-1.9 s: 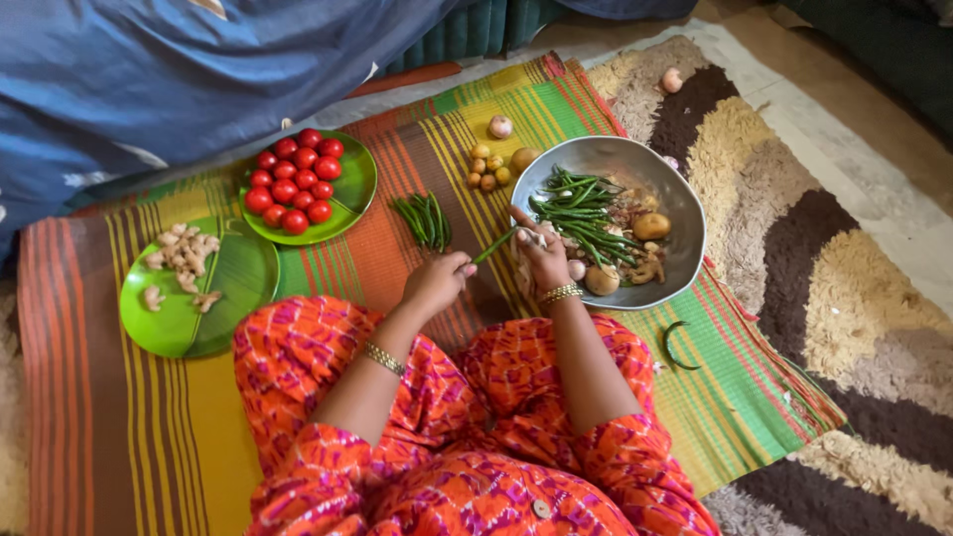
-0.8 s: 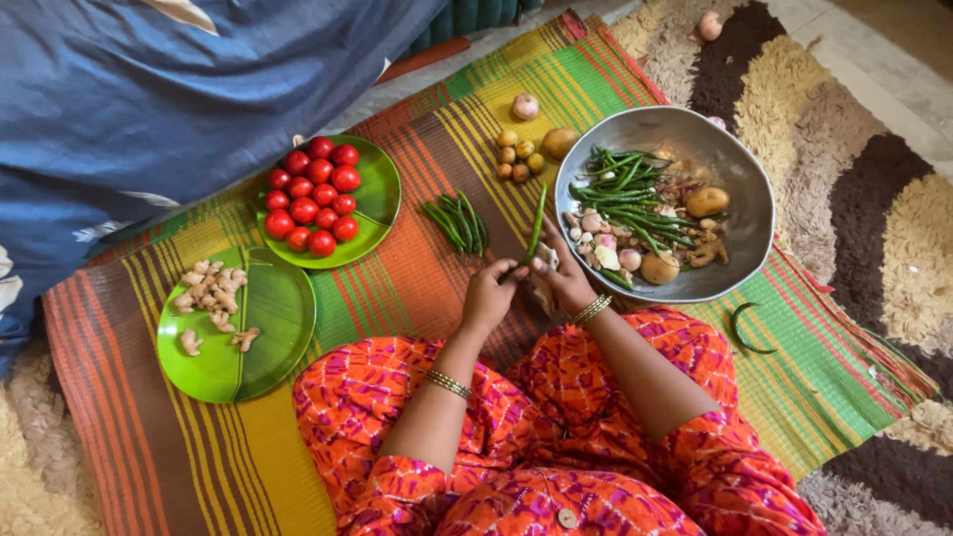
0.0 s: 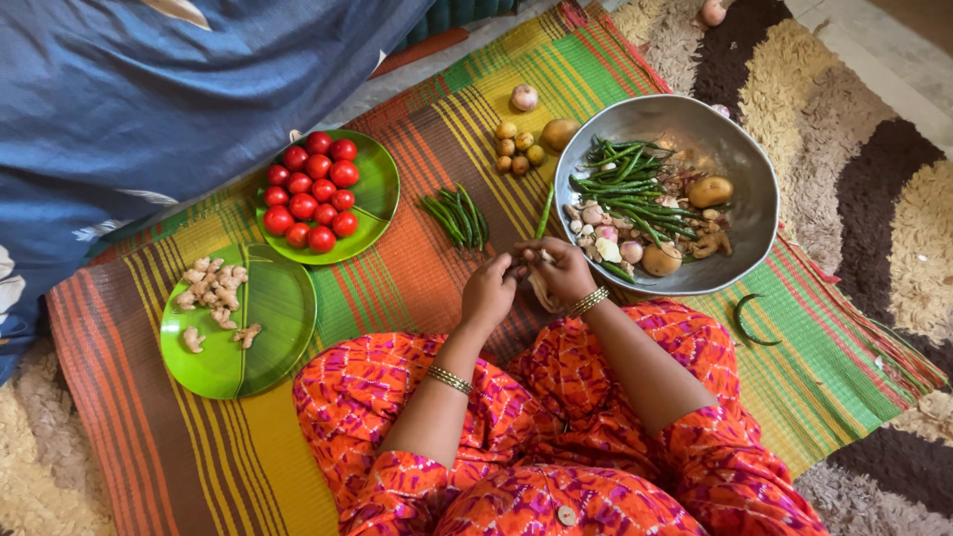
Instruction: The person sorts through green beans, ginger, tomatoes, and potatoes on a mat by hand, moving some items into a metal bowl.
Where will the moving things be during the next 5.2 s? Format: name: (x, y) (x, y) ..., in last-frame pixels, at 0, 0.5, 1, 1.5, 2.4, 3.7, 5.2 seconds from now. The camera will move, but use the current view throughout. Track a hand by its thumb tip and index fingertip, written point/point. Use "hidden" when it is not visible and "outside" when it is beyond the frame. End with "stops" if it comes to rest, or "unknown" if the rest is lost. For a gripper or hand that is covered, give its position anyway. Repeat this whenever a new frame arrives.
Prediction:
long green chili: (543, 219) (553, 250) (514, 215) (548, 235) (537, 228) (551, 224) (543, 239)
small beige cloth: (541, 284) (579, 249) (556, 257) (539, 291) (530, 296) (535, 287) (616, 231)
left hand: (513, 270)/(513, 269) (526, 277)/(527, 281) (492, 247)/(505, 254) (514, 282)/(524, 286) (508, 275)/(506, 271) (513, 275)/(514, 284) (516, 260)/(525, 270)
right hand: (524, 257)/(518, 249) (581, 213)/(578, 204) (559, 227)/(552, 206) (512, 273)/(502, 244) (505, 277)/(493, 250) (515, 254)/(504, 239) (646, 185)/(636, 198)

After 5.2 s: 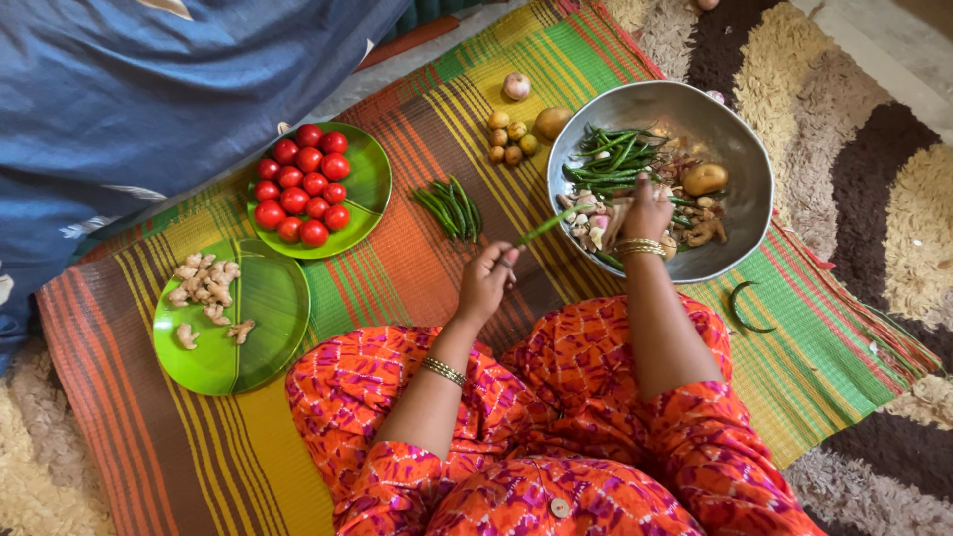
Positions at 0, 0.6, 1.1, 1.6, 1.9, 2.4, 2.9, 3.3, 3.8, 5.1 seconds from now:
long green chili: (541, 229) (558, 215) (553, 236) (522, 216) (490, 221) (528, 216) (536, 238) (531, 223) (537, 254) (549, 239)
small beige cloth: (615, 220) (534, 263) (582, 235) (597, 228) (525, 262) (530, 268) (586, 229) (525, 283) hidden (579, 228)
left hand: (514, 252)/(523, 261) (519, 269)/(526, 272) (528, 267)/(534, 277) (505, 251)/(515, 265) (510, 267)/(518, 276) (521, 265)/(516, 290) (521, 266)/(511, 287) (515, 265)/(512, 282) (535, 274)/(511, 290) (518, 268)/(526, 264)
right hand: (644, 173)/(634, 186) (514, 244)/(520, 245) (583, 187)/(583, 198) (615, 172)/(607, 188) (504, 248)/(509, 232) (508, 250)/(513, 257) (597, 185)/(591, 201) (505, 254)/(502, 251) (530, 223)/(534, 236) (585, 190)/(588, 211)

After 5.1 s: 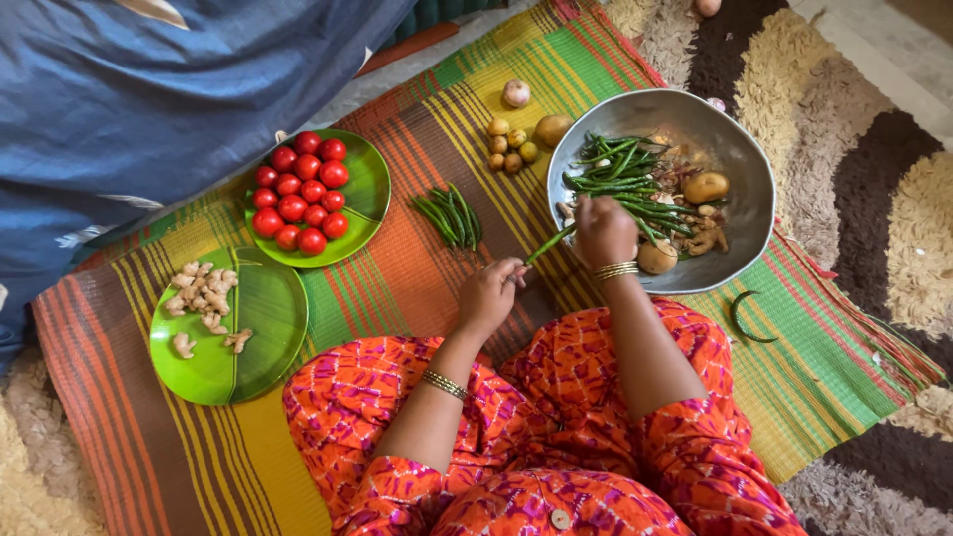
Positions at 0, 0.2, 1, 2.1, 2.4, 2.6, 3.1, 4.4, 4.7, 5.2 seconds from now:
long green chili: (548, 244) (519, 217) (548, 230) (529, 224) (534, 252) (530, 240) (506, 219) (517, 225) (522, 225) (503, 262)
small beige cloth: (578, 234) (619, 231) hidden hidden (546, 268) (579, 243) (525, 250) (513, 262) (515, 260) (603, 242)
left hand: (516, 273)/(525, 269) (495, 250)/(503, 248) (513, 280)/(516, 293) (509, 273)/(510, 288) (510, 273)/(512, 289) (498, 265)/(506, 280) (481, 257)/(496, 263) (503, 277)/(505, 296) (504, 281)/(502, 299) (497, 266)/(509, 278)
right hand: (584, 195)/(587, 217) (644, 181)/(631, 201) (509, 254)/(514, 260) (508, 255)/(515, 268) (544, 227)/(538, 224) (594, 197)/(589, 196) (552, 221)/(545, 199) (494, 261)/(493, 257) (493, 260)/(509, 268) (610, 185)/(611, 192)

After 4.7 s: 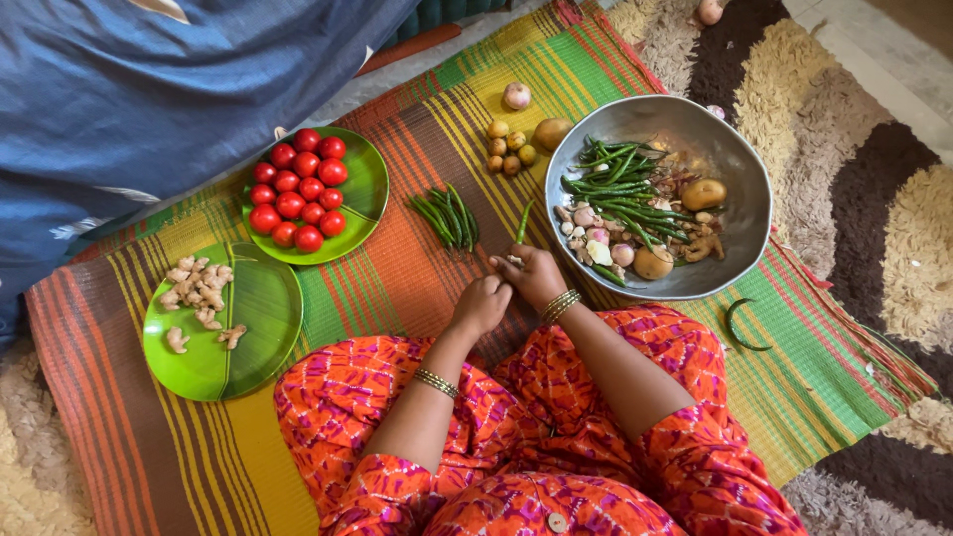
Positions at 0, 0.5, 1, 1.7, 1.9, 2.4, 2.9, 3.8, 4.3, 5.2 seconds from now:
long green chili: (523, 229) (504, 266) (444, 230) hidden hidden hidden hidden hidden hidden hidden
long green chili: hidden hidden hidden hidden hidden hidden hidden (488, 182) (472, 190) (536, 204)
small beige cloth: (515, 264) (604, 247) (587, 242) (595, 233) (650, 209) (622, 237) (650, 215) (515, 265) (493, 237) (501, 258)
left hand: (504, 285)/(502, 302) (498, 269)/(509, 281) (448, 244)/(456, 240) (463, 237)/(470, 237) (462, 237)/(469, 238) (468, 242)/(474, 235) (467, 248)/(472, 241) (486, 250)/(492, 232) (479, 242)/(478, 225) (489, 259)/(492, 251)
right hand: (494, 263)/(509, 272) (612, 191)/(612, 198) (580, 203)/(584, 209) (584, 205)/(593, 206) (638, 206)/(644, 197) (612, 230)/(629, 201) (644, 215)/(645, 210) (492, 213)/(496, 202) (473, 181)/(480, 154) (486, 259)/(482, 233)

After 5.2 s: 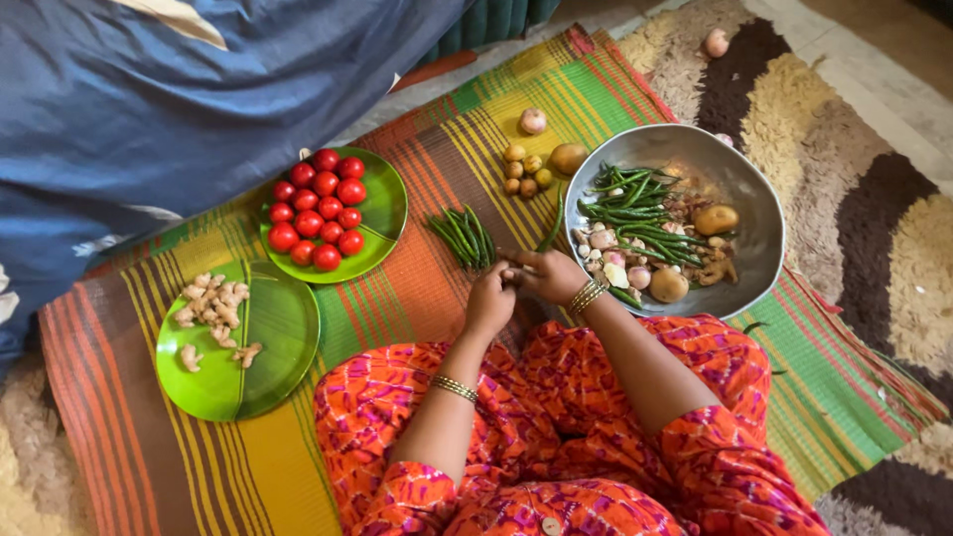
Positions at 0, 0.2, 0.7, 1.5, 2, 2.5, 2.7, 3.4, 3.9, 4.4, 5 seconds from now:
long green chili: (555, 228) (563, 226) (502, 233) (558, 229) (531, 234) (524, 225) (528, 228) (561, 240) (503, 236) (526, 248) (466, 258)
small beige cloth: (524, 277) (534, 269) (615, 232) (542, 270) (610, 232) (538, 271) (537, 271) (569, 268) (589, 265) (529, 297) (597, 249)
left hand: (512, 278)/(515, 271) (516, 280)/(521, 266) (497, 272)/(501, 276) (534, 285)/(536, 290) (524, 272)/(530, 282) (522, 276)/(530, 276) (523, 275)/(533, 286) (529, 293)/(524, 305) (500, 279)/(503, 293) (522, 286)/(526, 297) (465, 277)/(470, 286)
right hand: (511, 277)/(506, 255) (517, 267)/(509, 245) (621, 183)/(615, 173) (527, 254)/(529, 256) (625, 182)/(609, 187) (516, 276)/(511, 241) (517, 280)/(515, 263) (538, 250)/(553, 259) (584, 221)/(580, 238) (514, 291)/(505, 280) (611, 197)/(597, 196)

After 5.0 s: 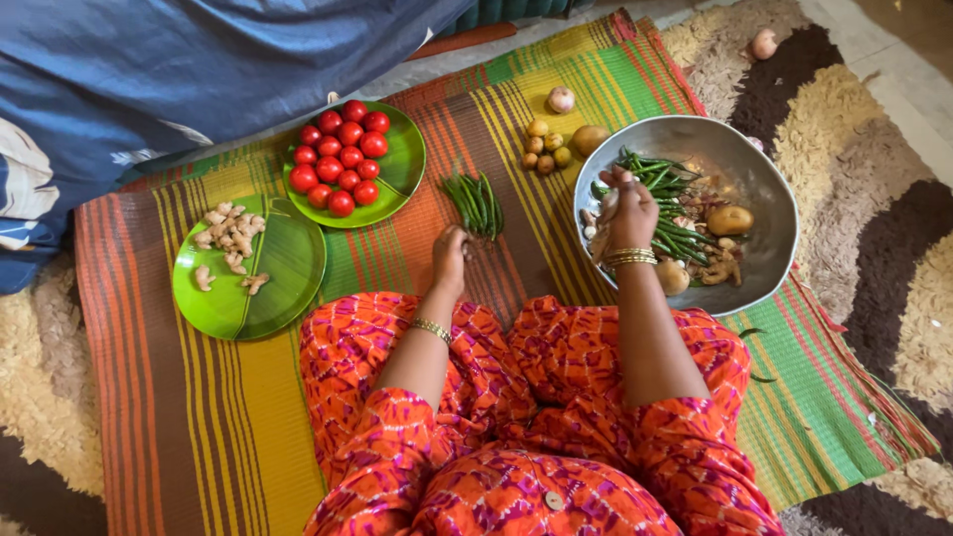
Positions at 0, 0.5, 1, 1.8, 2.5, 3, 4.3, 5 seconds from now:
long green chili: hidden hidden hidden hidden hidden (685, 140) (532, 209) (509, 205)
small beige cloth: (603, 226) (601, 226) (601, 225) (676, 195) (616, 230) (656, 215) (524, 270) (632, 214)
left hand: (463, 233)/(467, 243) (456, 234)/(457, 238) (466, 239)/(464, 241) (468, 239)/(451, 222) (468, 244)/(452, 221) (462, 232)/(440, 222) (516, 250)/(525, 260) (504, 241)/(514, 253)
right hand: (628, 173)/(614, 170) (619, 177)/(607, 176) (614, 174)/(602, 175) (683, 175)/(679, 169) (620, 218)/(631, 212) (680, 167)/(678, 152) (501, 254)/(496, 228) (658, 159)/(642, 150)

